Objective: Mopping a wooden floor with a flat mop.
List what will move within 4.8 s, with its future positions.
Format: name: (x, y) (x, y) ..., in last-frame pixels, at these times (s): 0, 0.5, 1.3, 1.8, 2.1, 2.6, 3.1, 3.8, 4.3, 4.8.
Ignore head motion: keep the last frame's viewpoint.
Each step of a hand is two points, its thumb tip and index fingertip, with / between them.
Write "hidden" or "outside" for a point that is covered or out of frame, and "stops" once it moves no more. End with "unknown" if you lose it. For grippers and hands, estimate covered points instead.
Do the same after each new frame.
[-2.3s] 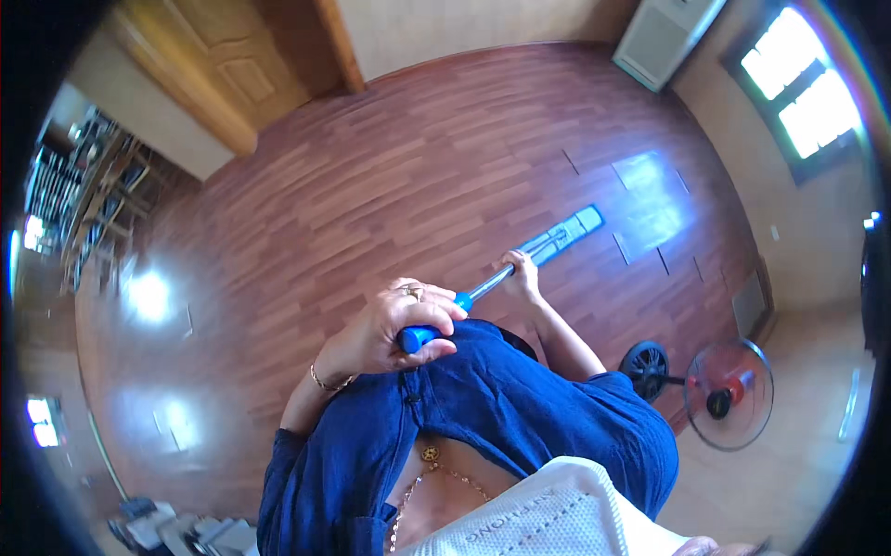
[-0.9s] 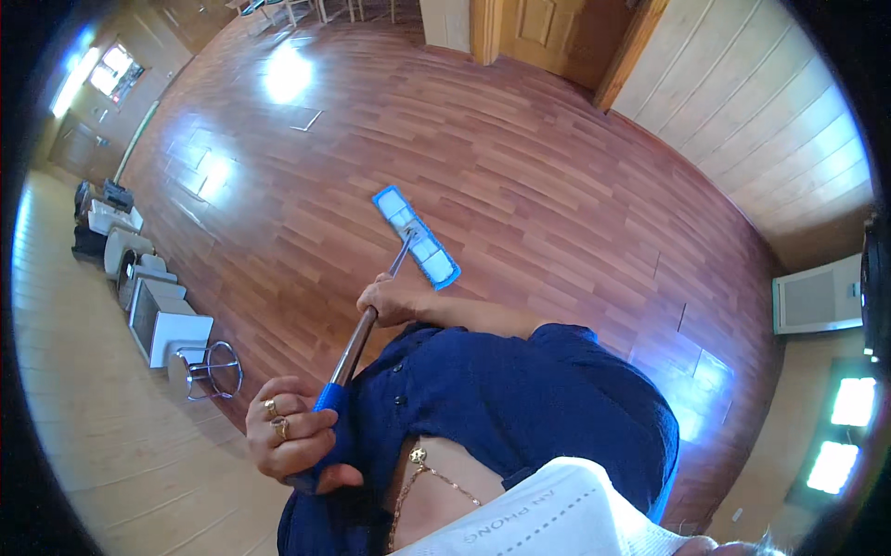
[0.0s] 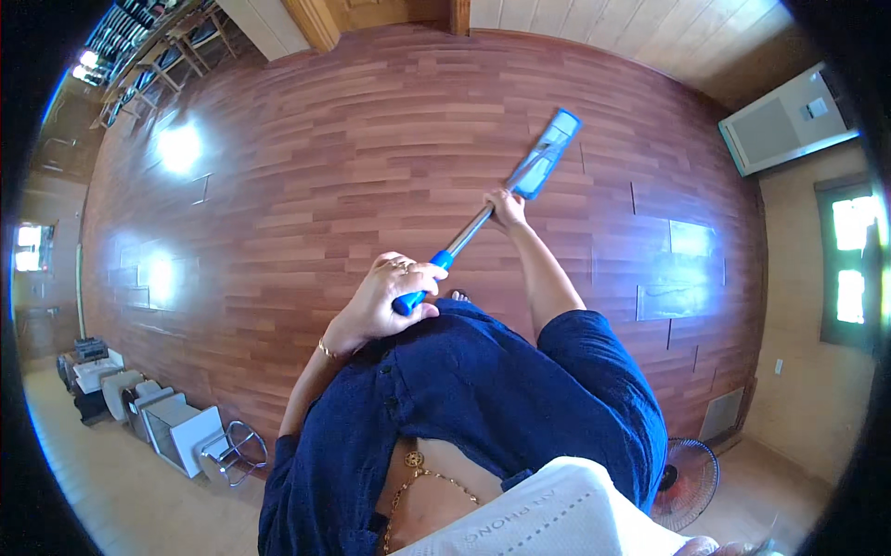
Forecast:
blue flat mop with metal handle: (482, 218) (504, 272) (413, 315) (387, 204) (331, 225) (266, 380) (290, 452) (293, 258) (372, 183) (308, 138)
left hand: (434, 316)/(431, 295) (413, 338)/(413, 318) (331, 411)/(323, 403) (339, 283)/(327, 275) (315, 302)/(302, 294) (271, 466)/(251, 473) outside/(286, 555) (272, 362)/(253, 356) (331, 256)/(328, 243) (352, 203)/(347, 186)
right hand: (484, 203)/(483, 207) (511, 264)/(516, 265) (434, 287)/(446, 290) (405, 181)/(404, 181) (347, 206)/(344, 207) (298, 363)/(294, 359) (325, 428)/(323, 425) (314, 254)/(322, 241) (394, 176)/(392, 169) (383, 149)/(382, 130)

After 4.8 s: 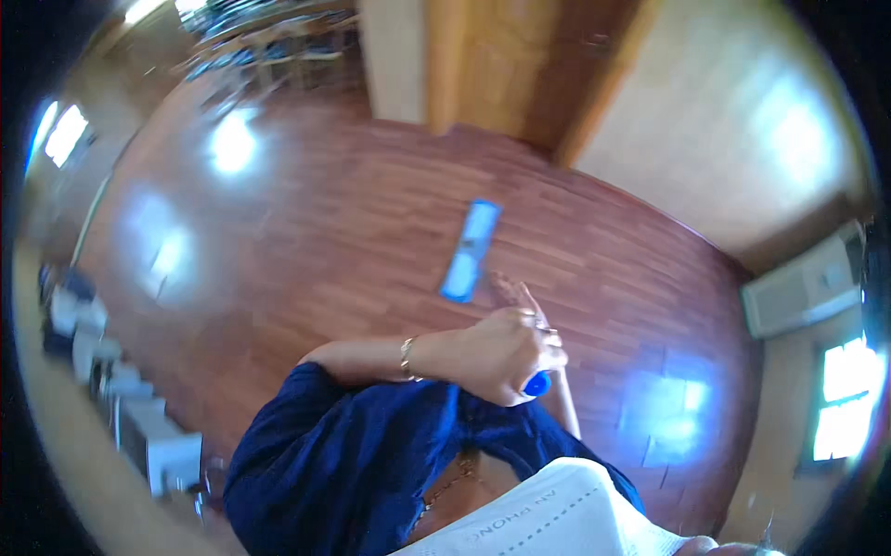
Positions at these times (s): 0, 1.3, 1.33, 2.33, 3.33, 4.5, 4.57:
blue flat mop with metal handle: (494, 299) (446, 274) (438, 271) (296, 388) (457, 475) (275, 456) (274, 462)
left hand: (541, 387)/(540, 370) (458, 265)/(451, 263) (450, 268)/(443, 266) (312, 368)/(304, 375) (467, 441)/(460, 441) (287, 411)/(289, 411) (293, 425)/(291, 426)
right hand: (501, 296)/(499, 273) (464, 355)/(462, 350) (459, 359)/(457, 353) (355, 443)/(357, 441) outside (329, 537)/(326, 534) (327, 540)/(323, 538)

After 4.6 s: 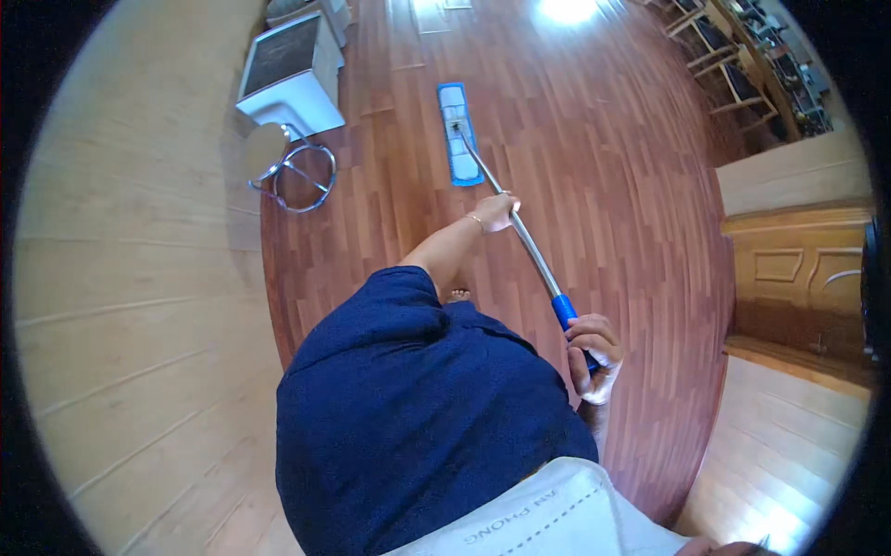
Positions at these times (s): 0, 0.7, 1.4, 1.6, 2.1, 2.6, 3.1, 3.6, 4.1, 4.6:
blue flat mop with metal handle: (518, 224) (456, 294) (556, 377) (575, 425) (563, 463) (480, 408) (371, 395) (386, 386) (468, 405) (380, 408)
left hand: (512, 214)/(509, 211) (453, 272)/(442, 270) (542, 343)/(539, 335) (556, 387)/(557, 386) (550, 436)/(550, 428) (481, 369)/(478, 365) (393, 352)/(381, 350) (406, 335)/(396, 335) (478, 356)/(482, 336) (336, 544)/(289, 530)
right hand: (569, 349)/(572, 345) (559, 422)/(560, 419) (553, 531)/(561, 530) outside outside outside outside/(472, 532) (468, 545)/(471, 531) outside (386, 362)/(391, 352)

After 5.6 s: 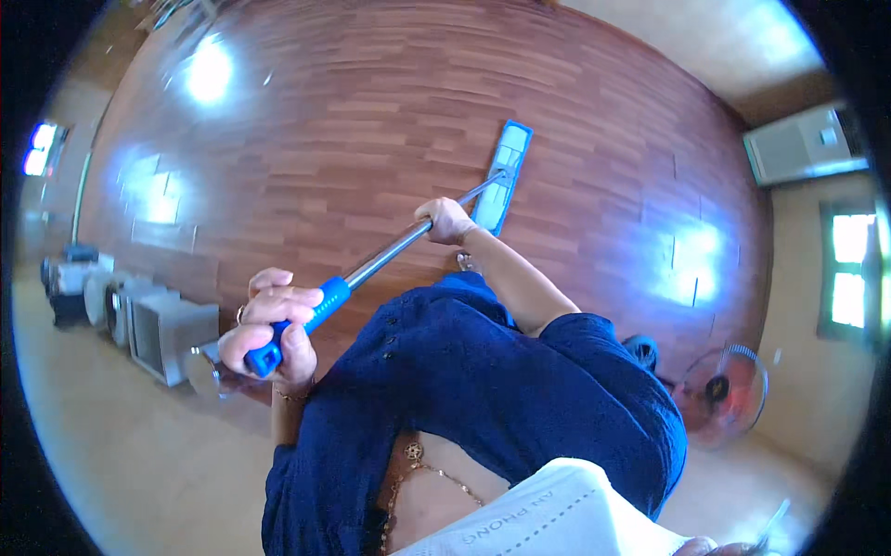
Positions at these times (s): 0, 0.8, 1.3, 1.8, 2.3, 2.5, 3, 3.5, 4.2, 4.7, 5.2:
blue flat mop with metal handle: (419, 231) (544, 287) (591, 248) (524, 189) (382, 271) (359, 313) (376, 291) (500, 168) (594, 204) (552, 168) (423, 163)
left hand: (290, 327)/(258, 329) (502, 268)/(507, 249) (561, 276)/(573, 265) (515, 293)/(523, 268) (473, 400)/(446, 424) (461, 437)/(419, 463) (402, 450)/(366, 471) (494, 229)/(494, 213) (583, 232)/(590, 216) (572, 221)/(575, 210) (476, 211)/(466, 203)
right hand: (423, 232)/(424, 229) (530, 289)/(538, 296) (572, 244)/(585, 251) (502, 192)/(519, 192) (376, 279)/(379, 261) (362, 316)/(362, 300) (386, 279)/(382, 277) (502, 158)/(505, 167) (584, 196)/(588, 200) (527, 160)/(540, 152) (407, 152)/(407, 155)

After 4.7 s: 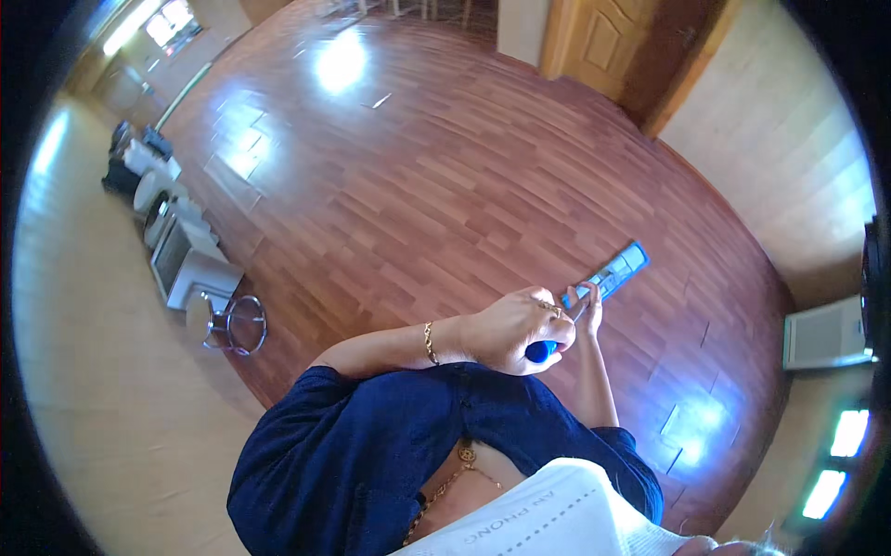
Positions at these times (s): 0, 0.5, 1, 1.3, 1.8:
blue flat mop with metal handle: (578, 307) (474, 248) (378, 286) (348, 367) (346, 457)
left hand: (555, 361)/(560, 352) (481, 312)/(477, 300) (396, 343)/(381, 334) (379, 437)/(363, 438) (420, 517)/(401, 515)
right hand: (569, 290)/(584, 288) (472, 230)/(471, 233) (382, 277)/(383, 269) (360, 358)/(354, 342) (363, 440)/(352, 440)

